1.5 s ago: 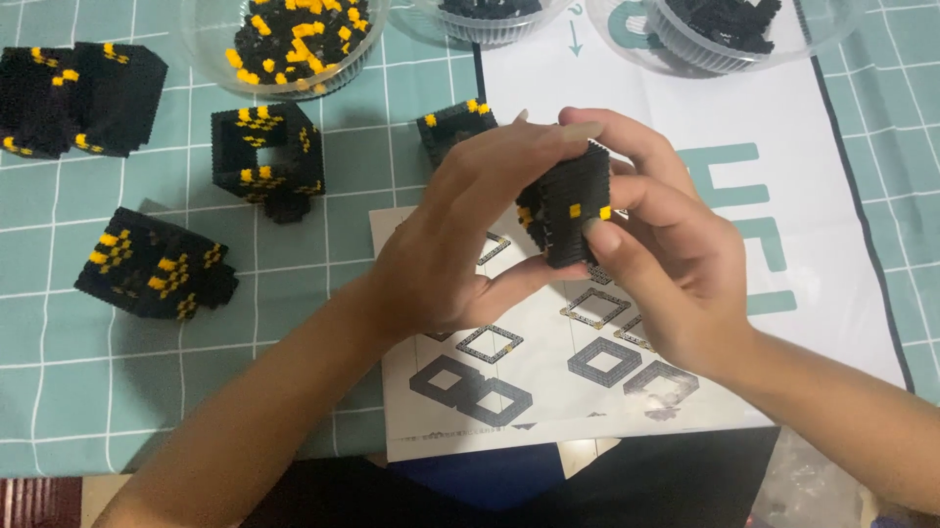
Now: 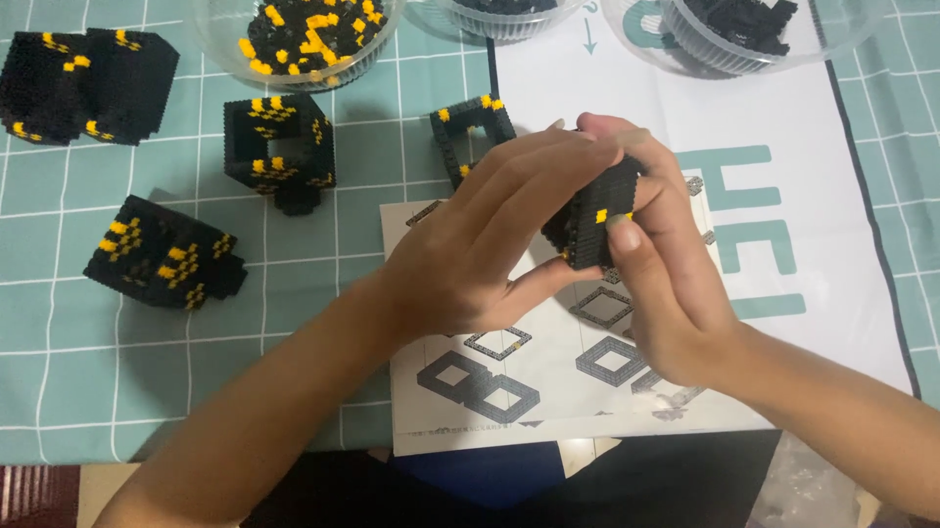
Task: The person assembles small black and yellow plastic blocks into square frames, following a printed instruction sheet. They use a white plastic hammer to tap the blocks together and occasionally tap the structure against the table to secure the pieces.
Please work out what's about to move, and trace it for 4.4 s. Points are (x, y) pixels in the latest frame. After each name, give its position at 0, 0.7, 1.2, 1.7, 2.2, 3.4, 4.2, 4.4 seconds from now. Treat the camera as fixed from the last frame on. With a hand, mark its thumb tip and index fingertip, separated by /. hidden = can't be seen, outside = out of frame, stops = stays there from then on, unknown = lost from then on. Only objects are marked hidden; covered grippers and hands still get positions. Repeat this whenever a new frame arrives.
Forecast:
black and yellow square block frame: (595, 210) (585, 207) (593, 223) (548, 187) (557, 172) (574, 192) (583, 188) (589, 174)
left hand: (609, 265)/(596, 168) (600, 263)/(585, 149) (608, 273)/(628, 183) (540, 160)/(550, 132) (560, 201)/(532, 144) (559, 238)/(571, 159) (564, 243)/(573, 130) (599, 246)/(561, 109)
right hand: (627, 227)/(579, 213) (630, 235)/(588, 228) (621, 221)/(557, 218) (549, 269)/(540, 225) (631, 181)/(571, 121) (597, 223)/(620, 147) (607, 212)/(641, 129) (618, 187)/(619, 128)

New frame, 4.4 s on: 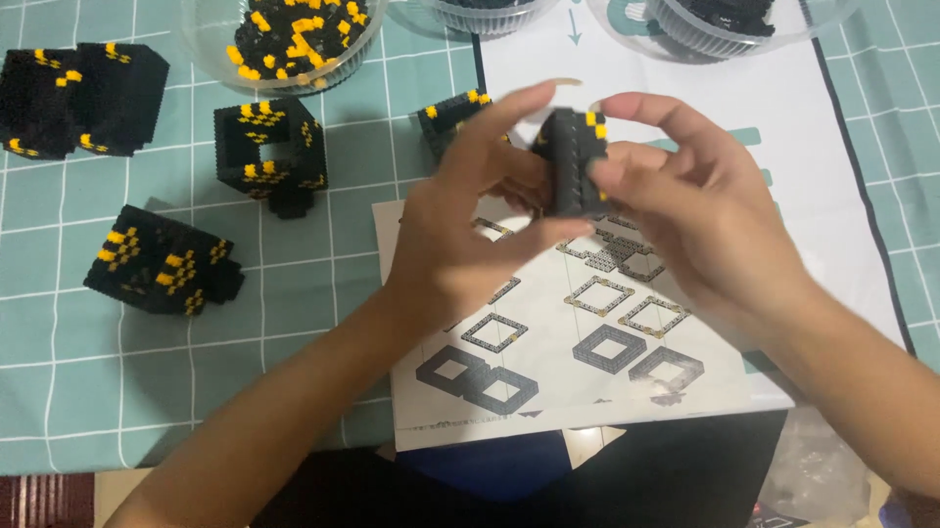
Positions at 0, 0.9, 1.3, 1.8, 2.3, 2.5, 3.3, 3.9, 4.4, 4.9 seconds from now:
black and yellow square block frame: (573, 161) (580, 143) (602, 138) (597, 155) (591, 163) (593, 166) (599, 170) (588, 147) (594, 157) (599, 158)
left hand: (586, 232)/(540, 97) (561, 217)/(539, 106) (581, 234)/(541, 110) (600, 237)/(576, 154) (605, 246)/(574, 148) (613, 255)/(579, 152) (609, 251)/(584, 150) (586, 231)/(568, 148) (586, 238)/(552, 189) (591, 248)/(545, 224)
right hand: (602, 173)/(602, 114) (603, 176)/(632, 85) (622, 194)/(710, 65) (624, 204)/(690, 82) (627, 196)/(670, 97) (634, 200)/(652, 101) (637, 188)/(647, 109) (618, 186)/(672, 81) (634, 214)/(655, 118) (623, 217)/(663, 112)

